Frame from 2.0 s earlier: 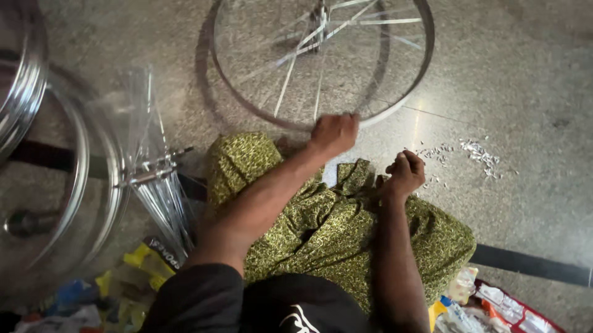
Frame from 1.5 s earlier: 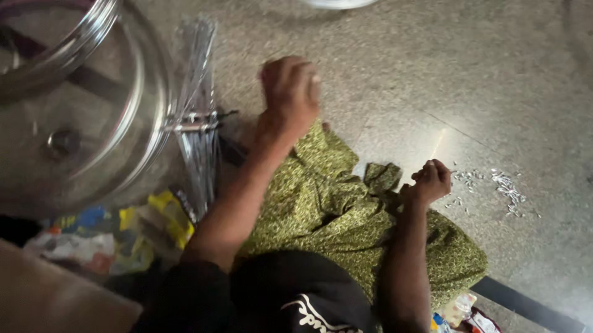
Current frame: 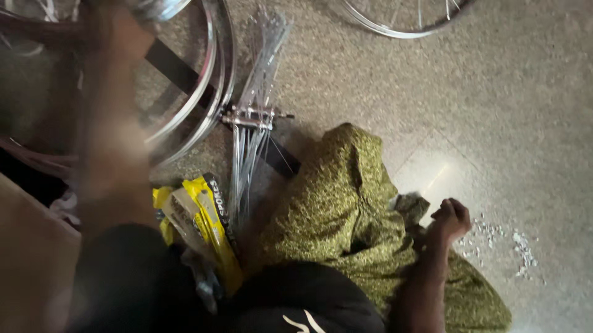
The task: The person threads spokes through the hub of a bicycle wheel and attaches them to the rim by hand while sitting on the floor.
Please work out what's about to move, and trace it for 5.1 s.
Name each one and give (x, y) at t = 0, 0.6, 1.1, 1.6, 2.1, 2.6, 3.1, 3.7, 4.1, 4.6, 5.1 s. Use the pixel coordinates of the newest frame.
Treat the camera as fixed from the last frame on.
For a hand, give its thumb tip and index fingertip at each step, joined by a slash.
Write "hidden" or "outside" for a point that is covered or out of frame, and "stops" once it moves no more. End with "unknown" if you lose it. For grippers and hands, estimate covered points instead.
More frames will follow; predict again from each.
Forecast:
bare silver wheel rim: hidden hidden hidden hidden outside (484, 92) (490, 108) (475, 105) (499, 134) (511, 138) (492, 137)
left hand: (154, 28)/(126, 13) (150, 5)/outside outside unknown
right hand: (445, 202)/(448, 198) (429, 197)/(431, 193) (427, 202)/(427, 201) (435, 204)/(435, 201) (464, 219)/(465, 217) (488, 248)/(487, 247) (482, 241)/(482, 237) (481, 241)/(484, 239) (482, 231)/(490, 231) (485, 220)/(489, 219) (492, 218)/(494, 216)

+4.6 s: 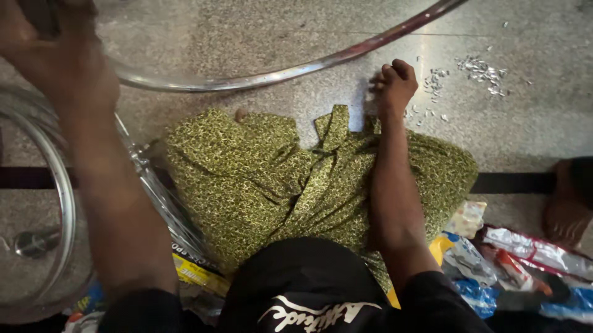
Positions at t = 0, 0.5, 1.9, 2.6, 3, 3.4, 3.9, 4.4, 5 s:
bare silver wheel rim: (241, 17) (269, 14) (260, 28) (271, 24) (312, 22) (346, 22) (292, 20) (286, 26) (296, 28)
left hand: outside/(78, 23) (98, 27)/(73, 22) (72, 25)/(72, 30) (23, 7)/outside outside (201, 0)/(198, 8) (181, 14)/(172, 13) (189, 26)/(182, 27) (320, 152)/(318, 136)
right hand: (385, 67)/(391, 61) (383, 62)/(386, 57) (387, 55)/(390, 55) (385, 53)/(386, 59) (425, 56)/(424, 64) (457, 58)/(465, 64) (412, 53)/(416, 47) (406, 67)/(407, 61) (439, 101)/(441, 95)

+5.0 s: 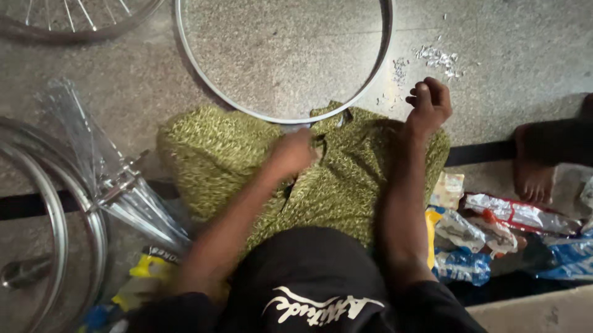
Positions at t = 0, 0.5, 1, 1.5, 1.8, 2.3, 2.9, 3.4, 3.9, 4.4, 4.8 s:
hub with loose spokes: (115, 191) (115, 191) (115, 191) (97, 168) (98, 172) (63, 245) (365, 42) outside outside outside outside
left hand: (308, 146)/(305, 131) (319, 198)/(311, 201) (31, 171)/(28, 172) (107, 147)/(77, 158) (98, 155)/(80, 160) (54, 216)/(15, 197) outside outside outside outside outside
right hand: (421, 87)/(423, 80) (361, 90)/(362, 80) (268, 118)/(269, 111) (281, 118)/(283, 110) (289, 113)/(291, 110) (295, 115)/(295, 105) (320, 144)/(272, 79) (343, 38)/(344, 27) (315, 7)/outside outside outside

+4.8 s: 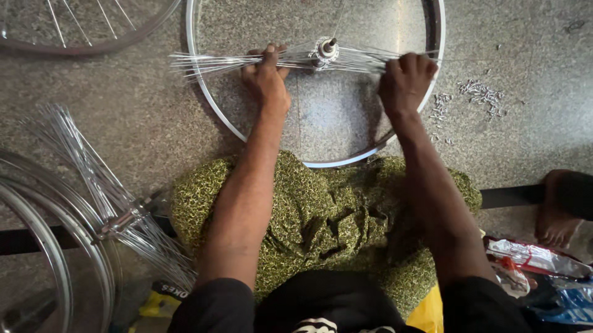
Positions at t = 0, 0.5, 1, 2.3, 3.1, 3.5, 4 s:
hub with loose spokes: (324, 54) (323, 50) (312, 52) (323, 50) stops
left hand: (274, 49)/(267, 49) (274, 55)/(277, 67) (283, 59)/(281, 54) (282, 43)/(287, 37) (317, 92)/(304, 82) (320, 90)/(307, 81) (325, 91)/(309, 78)
right hand: (389, 73)/(384, 70) (334, 120)/(333, 109) (323, 121)/(321, 109) (322, 113)/(319, 105) (333, 114)/(330, 108) (328, 114)/(327, 106) (335, 109)/(328, 108)

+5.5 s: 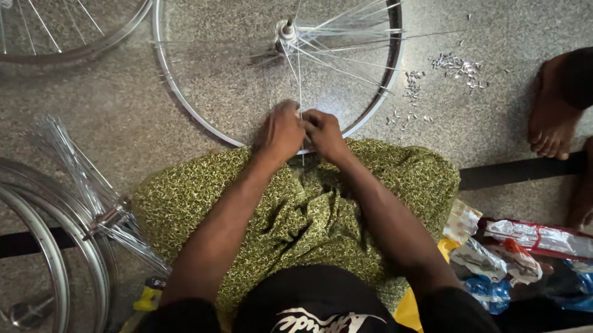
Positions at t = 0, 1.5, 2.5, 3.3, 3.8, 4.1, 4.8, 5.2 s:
bare silver wheel rim: (279, 39) (279, 39) (264, 122) (264, 116) (271, 112) (264, 112) (268, 106) (272, 99)
hub with loose spokes: (286, 35) (287, 81) (283, 81) (287, 86) (297, 87) (296, 88) (294, 84) (298, 83)
left hand: (298, 121)/(294, 107) (238, 112)/(238, 105) (278, 179)/(284, 165) (291, 169)/(298, 155) (321, 140)/(319, 146) (315, 143)/(308, 153) (313, 142)/(308, 153) (314, 141)/(307, 149)
right hand: (301, 123)/(300, 124) (288, 117)/(288, 103) (290, 117)/(294, 109) (291, 120)/(293, 110) (301, 120)/(303, 111) (320, 111)/(316, 100) (317, 104)/(316, 104) (327, 111)/(324, 106)

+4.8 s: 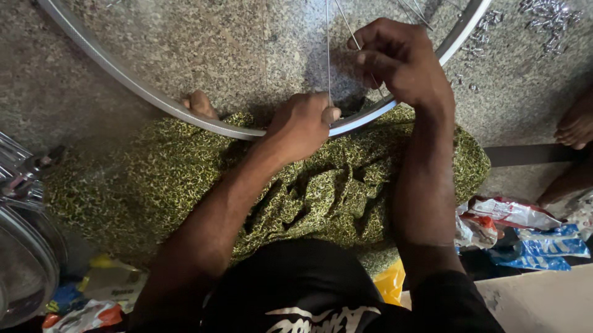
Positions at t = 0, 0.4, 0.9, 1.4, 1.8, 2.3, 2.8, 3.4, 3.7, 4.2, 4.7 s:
bare silver wheel rim: (267, 19) (277, 12) (301, 8) outside outside outside outside outside outside outside outside
hub with loose spokes: (332, 6) (336, 3) (359, 3) outside outside outside outside outside outside outside (350, 4)
pile of small silver spoke nipples: (549, 17) (549, 17) (549, 17) (561, 31) (507, 29) (481, 22) (480, 73) stops
left hand: (337, 112)/(325, 124) (338, 109)/(324, 116) (348, 110)/(332, 117) (343, 89)/(328, 98) (346, 89)/(331, 102) (346, 87)/(331, 96) (337, 86)/(327, 89) (345, 89)/(335, 83) (356, 85)/(344, 74) (345, 86)/(334, 82) (349, 86)/(336, 79)
right hand: (361, 55)/(360, 54) (369, 66)/(368, 56) (391, 64)/(389, 53) (541, 30)/(592, 3) (481, 36)/(513, 3) (461, 38)/(465, 34) (515, 40)/(514, 30) (396, 124)/(394, 116) (348, 127)/(347, 116) (342, 114)/(345, 106) (347, 111)/(349, 99)

